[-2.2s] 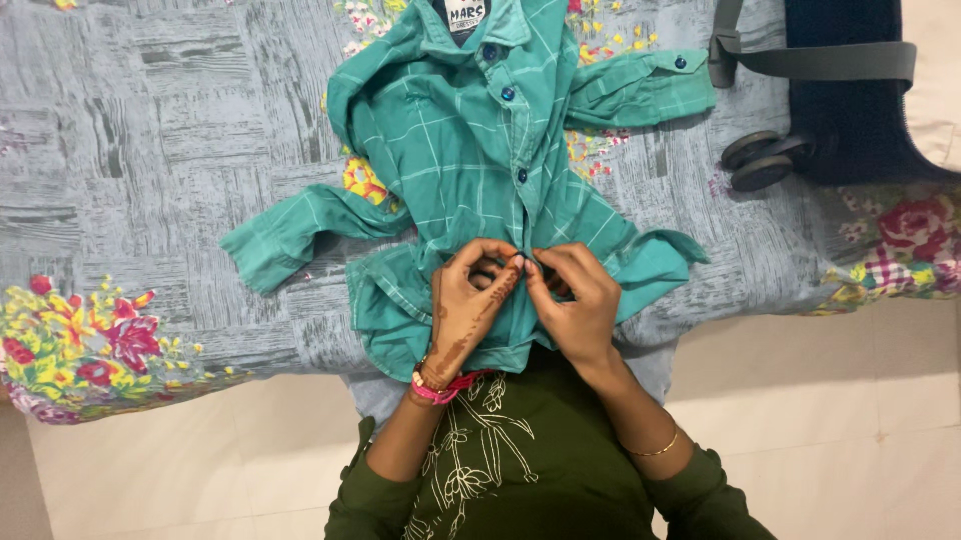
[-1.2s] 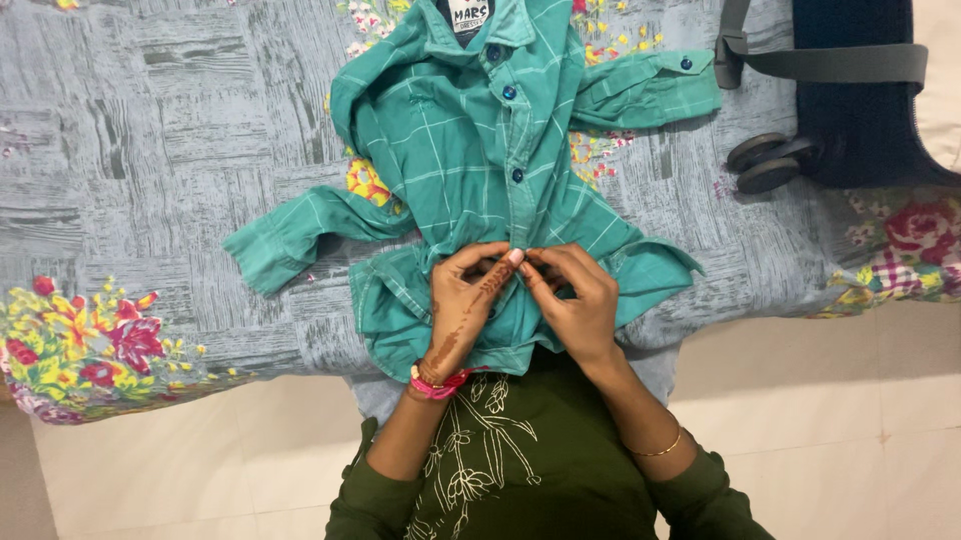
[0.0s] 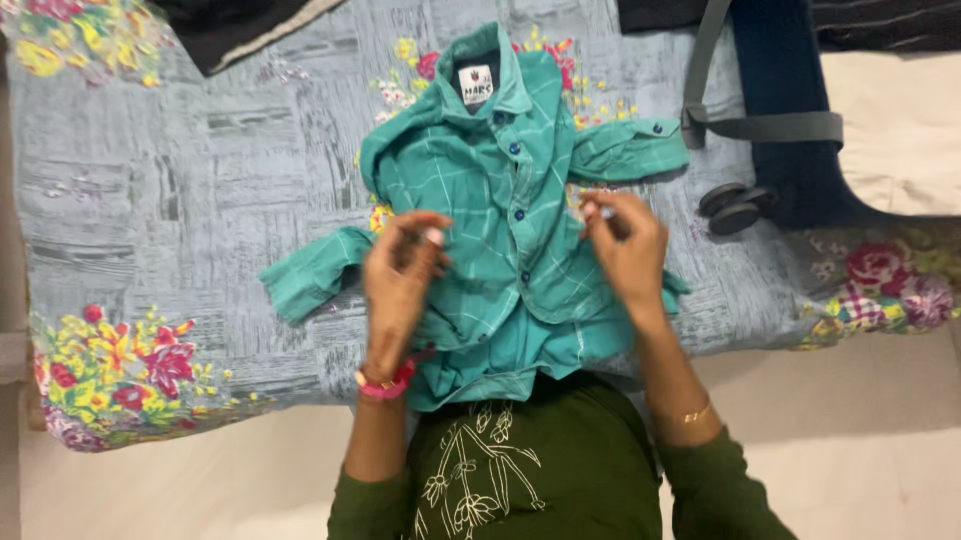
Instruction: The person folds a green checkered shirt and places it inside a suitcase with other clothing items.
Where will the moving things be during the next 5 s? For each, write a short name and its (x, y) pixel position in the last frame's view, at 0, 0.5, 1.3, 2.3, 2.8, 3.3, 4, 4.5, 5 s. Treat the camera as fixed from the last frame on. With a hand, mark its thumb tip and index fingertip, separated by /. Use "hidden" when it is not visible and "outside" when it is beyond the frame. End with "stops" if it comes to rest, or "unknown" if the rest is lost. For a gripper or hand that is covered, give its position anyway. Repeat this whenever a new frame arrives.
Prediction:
green checkered shirt: (488, 233) (491, 225) (408, 51) (402, 88) (411, 115) (411, 113) (411, 119) (421, 115) (421, 113)
left hand: (436, 237)/(433, 221) (385, 124)/(386, 119) outside (306, 235)/(290, 222) (319, 275)/(307, 272) (412, 258)/(397, 224) (400, 197)/(387, 174) (451, 182)/(448, 175) (452, 175)/(444, 169)
right hand: (590, 206)/(588, 195) (556, 110)/(554, 99) outside (622, 148)/(621, 135) (653, 200)/(631, 180) (555, 172)/(582, 130) (489, 193)/(502, 190) (476, 165)/(477, 161) (478, 159)/(474, 158)

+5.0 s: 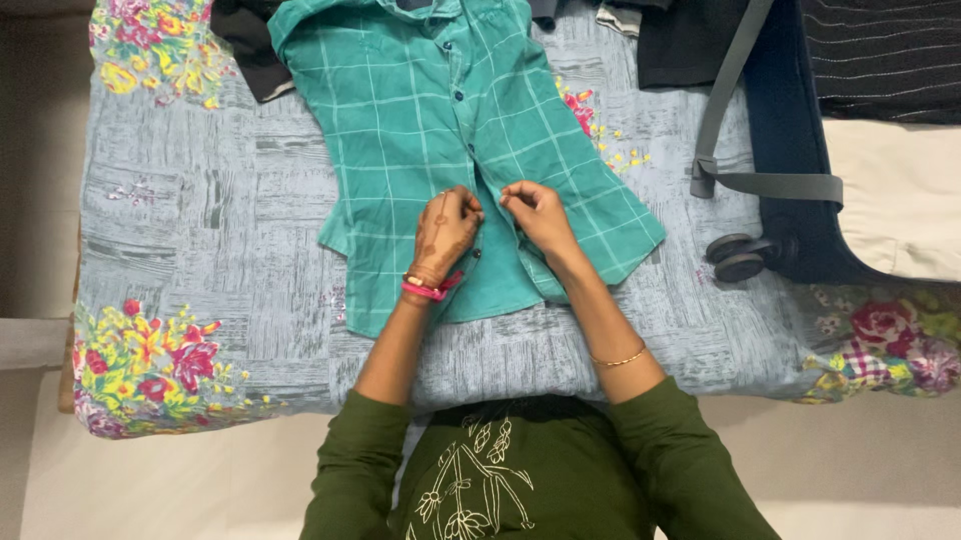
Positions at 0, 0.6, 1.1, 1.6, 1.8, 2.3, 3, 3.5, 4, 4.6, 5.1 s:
left hand: (480, 211)/(472, 205) (479, 200)/(479, 199) (482, 203)/(483, 200) (481, 199)/(483, 198) (478, 200)/(478, 199) (478, 200)/(476, 201) (479, 222)/(468, 213) (494, 254)/(485, 242) (496, 253)/(493, 241) (503, 251)/(500, 242) (502, 252)/(501, 242)
right hand: (504, 198)/(501, 197) (498, 197)/(494, 194) (496, 206)/(492, 195) (489, 210)/(494, 197) (488, 209)/(494, 195) (486, 206)/(490, 195) (502, 234)/(511, 227) (522, 247)/(526, 235) (529, 248)/(527, 246) (511, 247)/(513, 243) (527, 249)/(516, 244)

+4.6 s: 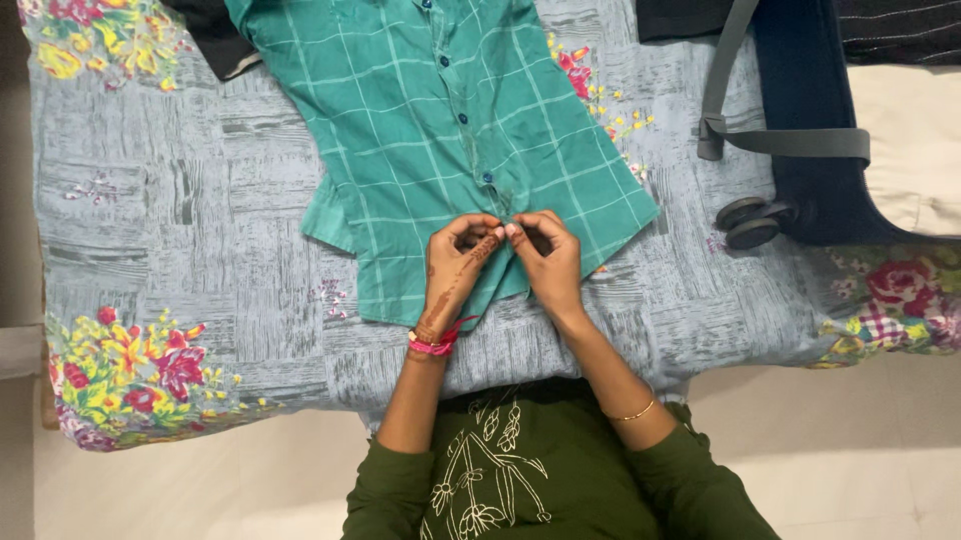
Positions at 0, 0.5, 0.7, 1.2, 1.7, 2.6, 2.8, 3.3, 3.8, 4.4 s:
green checkered shirt: (447, 129) (450, 126) (454, 126) (453, 127) (449, 127) (446, 137) (447, 132) (447, 118) (418, 116) (423, 146)
left hand: (502, 233)/(498, 223) (501, 234)/(500, 223) (501, 233)/(502, 221) (502, 232)/(495, 223) (493, 224)/(491, 220) (492, 225)/(491, 216) (491, 223)/(487, 213) (473, 215)/(467, 193) (441, 119)/(435, 102) (476, 11)/outside
right hand: (510, 228)/(512, 223) (527, 230)/(515, 224) (516, 236)/(514, 224) (505, 237)/(508, 226) (501, 234)/(506, 223) (505, 234)/(507, 231) (518, 225)/(518, 231) (576, 122)/(612, 93) (469, 197)/(454, 180) (472, 236)/(444, 190)

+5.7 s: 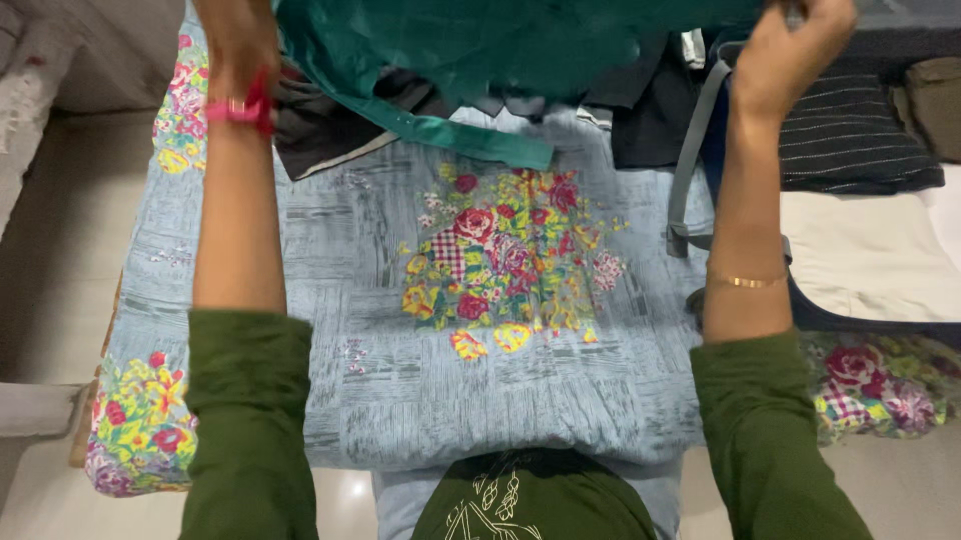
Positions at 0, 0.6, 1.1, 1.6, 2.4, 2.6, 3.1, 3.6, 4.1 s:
green checkered shirt: (503, 37) (474, 201) (464, 227) (465, 235) (463, 219) (471, 217) (480, 224) (479, 241) (481, 231)
left hand: outside (341, 305)/(327, 285) (328, 333)/(314, 318) (327, 336)/(310, 335) (306, 317)/(304, 305) (334, 314)/(315, 280) (457, 325)/(464, 300) (467, 358)/(459, 327) (460, 268)/(463, 227)
right hand: outside (665, 303)/(644, 286) (634, 313)/(617, 305) (436, 223)/(446, 210) (436, 263)/(438, 244) (510, 328)/(508, 295) (644, 326)/(621, 306) (667, 334)/(640, 305) (642, 261)/(651, 266)

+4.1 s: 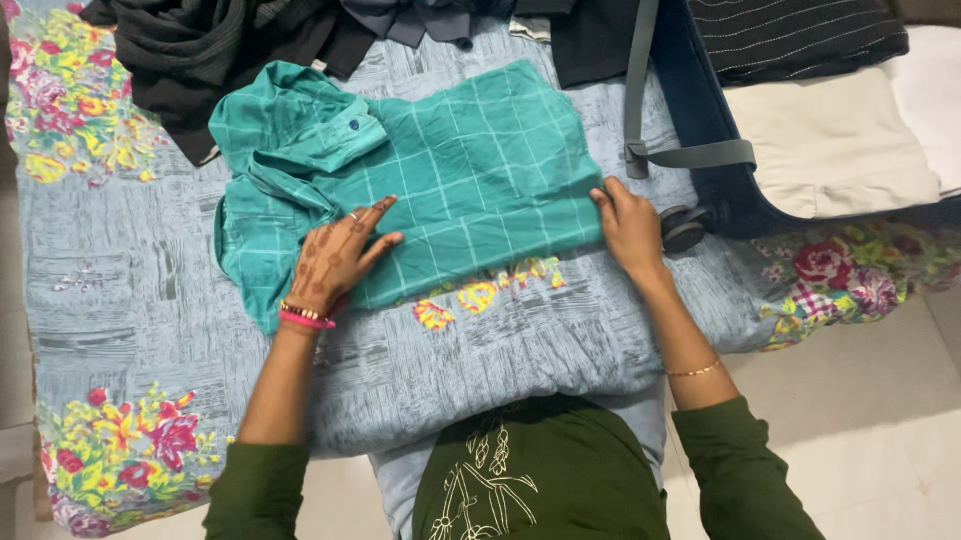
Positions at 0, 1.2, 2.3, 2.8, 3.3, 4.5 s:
green checkered shirt: (413, 195) (402, 198) (387, 219) (383, 227) (367, 228) (384, 210)
left hand: (399, 242)/(392, 196) (463, 260)/(463, 226) (237, 319)/(242, 317) (301, 305)/(289, 285) (328, 291)/(317, 280) (252, 308)/(245, 300)
right hand: (595, 192)/(604, 195) (500, 237)/(524, 185) (361, 67)/(357, 26) (312, 49)/(273, 7) outside (441, 315)/(409, 279)

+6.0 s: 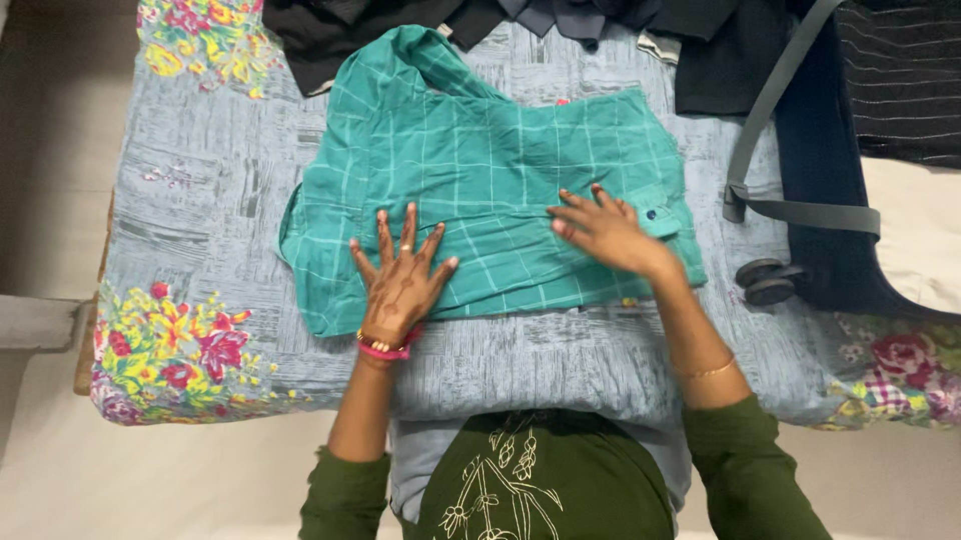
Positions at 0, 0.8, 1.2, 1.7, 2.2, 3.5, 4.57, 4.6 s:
green checkered shirt: (488, 210) (488, 210) (484, 201) (481, 200) (479, 201) (479, 201) (459, 201) (457, 197)
left hand: (453, 261)/(437, 226) (540, 201)/(519, 155) (538, 200)/(519, 156) (533, 197)/(517, 152) (524, 180)/(520, 148) (429, 144)/(399, 112) (376, 133)/(377, 122) (372, 135)/(375, 124)
right hand: (557, 232)/(552, 212) (519, 68)/(523, 71) (528, 29)/(516, 13) (619, 81)/(634, 78) (551, 159)/(553, 128) (602, 151)/(624, 127) outside outside

